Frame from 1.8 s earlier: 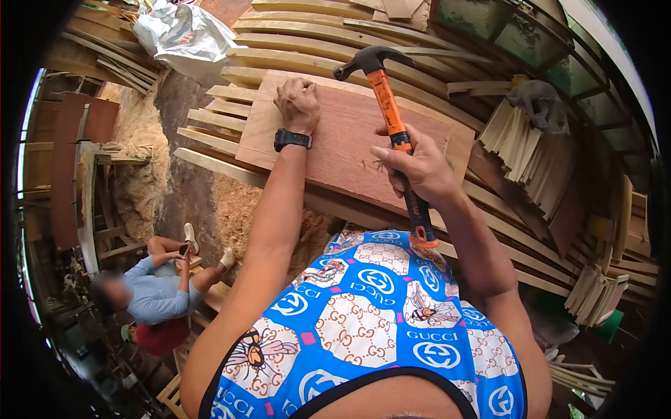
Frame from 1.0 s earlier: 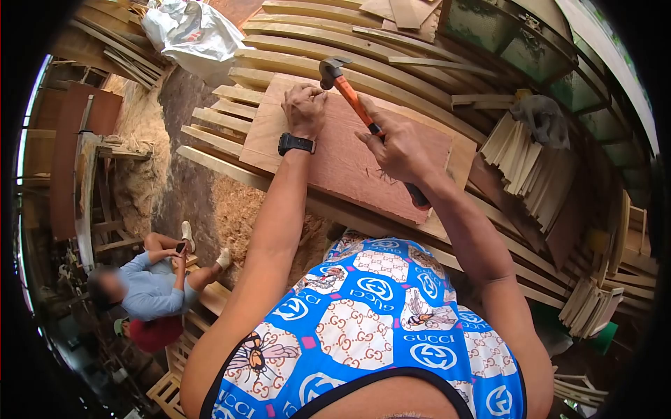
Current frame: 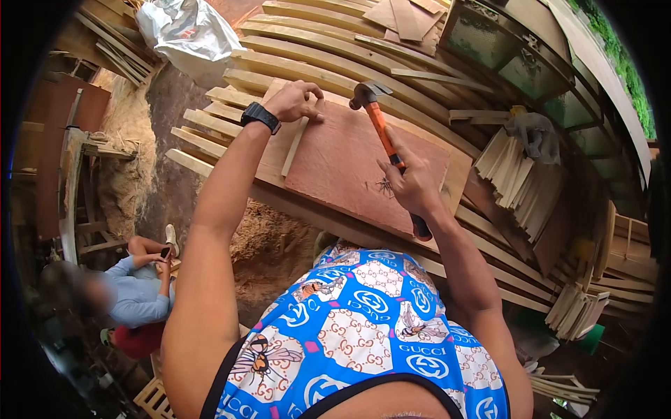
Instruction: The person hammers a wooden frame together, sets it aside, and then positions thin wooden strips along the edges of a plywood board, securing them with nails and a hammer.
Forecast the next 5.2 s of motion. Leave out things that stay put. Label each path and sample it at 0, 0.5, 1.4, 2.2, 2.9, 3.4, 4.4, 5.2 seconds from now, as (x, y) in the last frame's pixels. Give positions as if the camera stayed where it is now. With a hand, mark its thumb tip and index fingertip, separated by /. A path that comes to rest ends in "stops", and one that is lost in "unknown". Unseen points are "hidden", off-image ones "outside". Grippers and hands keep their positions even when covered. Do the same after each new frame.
orange and black claw hammer: (387, 141) (386, 141) (398, 156) (372, 149) (370, 141) (463, 208) (450, 233) (455, 234)
left hand: (321, 119)/(319, 98) (334, 128)/(333, 109) (336, 128)/(327, 115) (337, 130)/(337, 111) (336, 127)/(333, 107) (328, 120)/(333, 106) (340, 176)/(341, 173) (394, 124)/(390, 108)
right hand: (384, 164)/(387, 129) (382, 168)/(385, 124) (388, 186)/(399, 146) (375, 180)/(372, 140) (372, 173)/(369, 131) (447, 221)/(455, 209) (440, 247)/(441, 248) (446, 247)/(447, 249)

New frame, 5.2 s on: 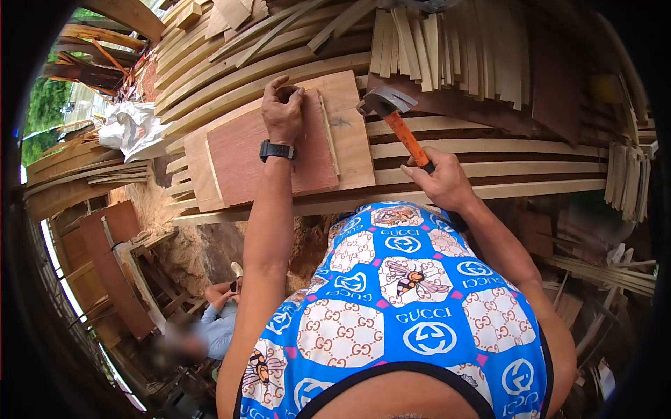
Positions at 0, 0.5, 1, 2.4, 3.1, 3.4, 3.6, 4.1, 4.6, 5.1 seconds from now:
orange and black claw hammer: (414, 149) (377, 115) (355, 113) (383, 87) (338, 110) (336, 107) (339, 93) (349, 133) (350, 114) (353, 114)
left hand: (300, 88)/(289, 79) (310, 87)/(294, 70) (315, 86)/(299, 69) (322, 102)/(300, 84) (301, 105)/(295, 91) (305, 104)/(297, 88) (302, 103)/(296, 89) (294, 104)/(292, 92) (295, 102)/(292, 90) (297, 99)/(294, 89)
right hand: (408, 168)/(417, 168) (379, 136)/(376, 94) (365, 130)/(345, 92) (358, 93)/(353, 66) (322, 114)/(319, 109) (324, 115)/(322, 113) (320, 100)/(320, 88) (336, 141)/(342, 124) (343, 123)/(355, 118) (349, 123)/(360, 117)

